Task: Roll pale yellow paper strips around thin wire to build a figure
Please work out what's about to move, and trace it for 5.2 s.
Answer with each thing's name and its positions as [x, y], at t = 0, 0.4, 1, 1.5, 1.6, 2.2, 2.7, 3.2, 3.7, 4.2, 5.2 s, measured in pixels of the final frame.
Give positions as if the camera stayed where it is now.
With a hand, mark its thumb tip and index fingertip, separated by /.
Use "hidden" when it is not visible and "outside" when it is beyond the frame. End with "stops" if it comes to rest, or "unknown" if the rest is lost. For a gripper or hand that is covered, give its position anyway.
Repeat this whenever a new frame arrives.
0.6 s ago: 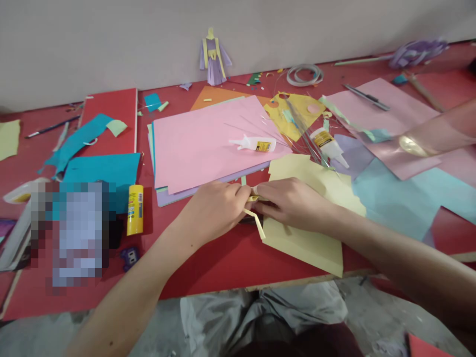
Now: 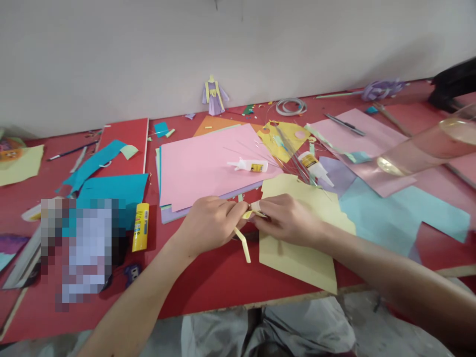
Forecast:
pale yellow paper figure with thin rolled arms: [248, 214] [247, 217] [246, 220] [243, 219] [240, 221] [246, 198] [250, 198] [249, 199] [248, 201] [251, 204] [253, 175]
left hand: [246, 213]/[242, 210] [248, 217]/[244, 210] [251, 217]/[244, 213] [249, 218]/[249, 212] [251, 219]/[252, 212] [249, 204]/[252, 195] [246, 199]/[254, 193] [237, 196]/[250, 180] [247, 201]/[254, 182] [249, 203]/[257, 187] [220, 180]/[228, 184]
right hand: [253, 215]/[264, 224] [254, 217]/[267, 226] [253, 218]/[264, 227] [250, 216]/[255, 205] [249, 216]/[249, 201] [252, 207]/[263, 221] [252, 195]/[267, 218] [249, 198]/[256, 218] [249, 199]/[258, 216] [247, 202]/[263, 222] [252, 171]/[262, 188]

